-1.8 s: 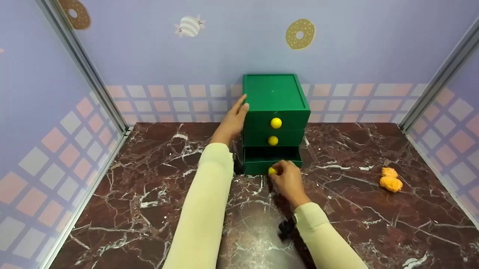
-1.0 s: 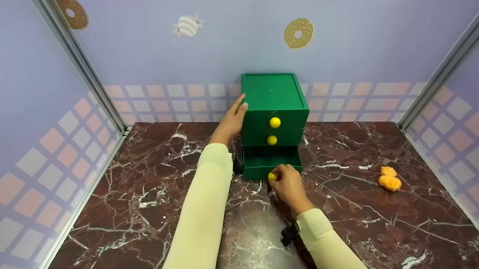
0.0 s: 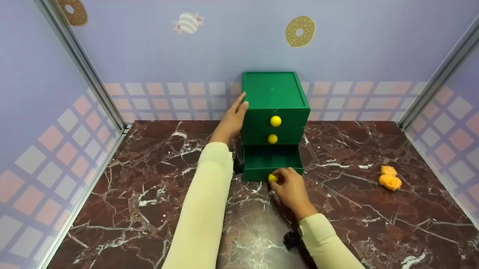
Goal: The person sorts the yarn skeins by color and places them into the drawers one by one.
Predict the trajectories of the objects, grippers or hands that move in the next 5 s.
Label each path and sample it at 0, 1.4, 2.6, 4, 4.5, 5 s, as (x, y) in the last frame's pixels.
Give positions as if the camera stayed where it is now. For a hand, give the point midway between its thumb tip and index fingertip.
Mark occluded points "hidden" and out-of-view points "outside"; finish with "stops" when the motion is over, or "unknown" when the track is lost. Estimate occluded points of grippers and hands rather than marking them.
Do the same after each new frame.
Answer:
right hand: (269, 175) (293, 168) (316, 166) (344, 163) (355, 163) (368, 165)

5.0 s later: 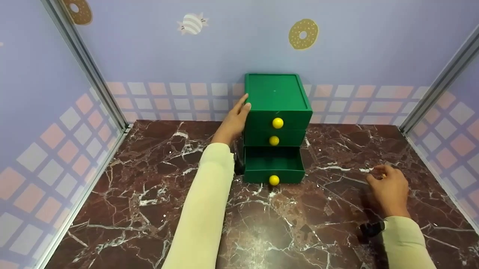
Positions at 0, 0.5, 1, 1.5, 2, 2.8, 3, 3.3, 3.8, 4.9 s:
orange yarn skein: (389, 183) (386, 180) (382, 182) (373, 183) (361, 179) (342, 171) (337, 170) (330, 168) (321, 166) (303, 162)
right hand: (369, 169) (372, 172) (376, 178) (368, 177) (356, 173) (337, 168) (333, 166) (326, 164) (317, 163) (299, 159)

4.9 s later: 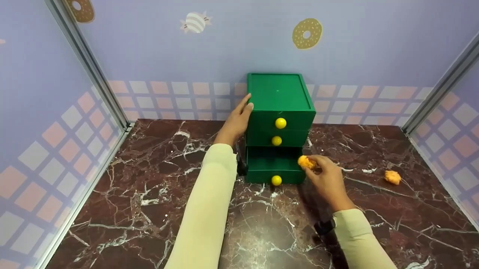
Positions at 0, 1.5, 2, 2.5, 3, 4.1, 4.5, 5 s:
orange yarn skein: (306, 162) (290, 168) stops
right hand: (302, 159) (312, 160) (324, 158) (336, 155) (354, 156) (385, 162) (385, 168) (383, 173)

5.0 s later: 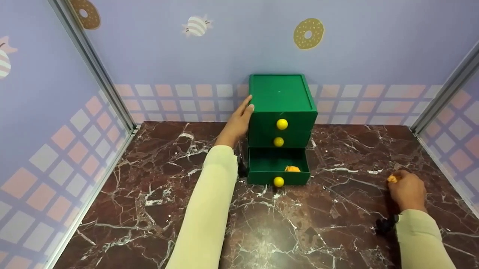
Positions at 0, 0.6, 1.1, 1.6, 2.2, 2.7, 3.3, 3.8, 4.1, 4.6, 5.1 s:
orange yarn skein: (392, 179) (381, 178) (365, 170) (349, 167) (336, 162) (323, 160) (305, 160) (291, 163) (286, 165) (257, 165) (257, 165)
right hand: (390, 175) (377, 174) (361, 167) (347, 163) (333, 159) (321, 157) (305, 157) (292, 161) (287, 162) (286, 167) (279, 176)

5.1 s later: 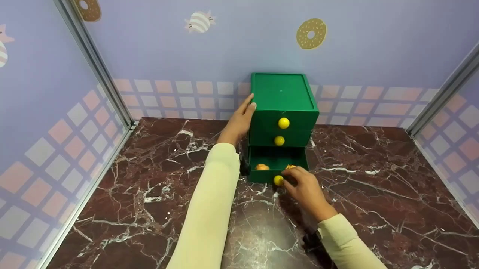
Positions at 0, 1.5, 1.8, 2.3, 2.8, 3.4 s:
green drawer with yellow knob: (278, 167) (277, 163) (277, 160) (277, 156) (277, 152) (277, 150)
right hand: (279, 174) (272, 172) (273, 166) (272, 159) (272, 155) (272, 153)

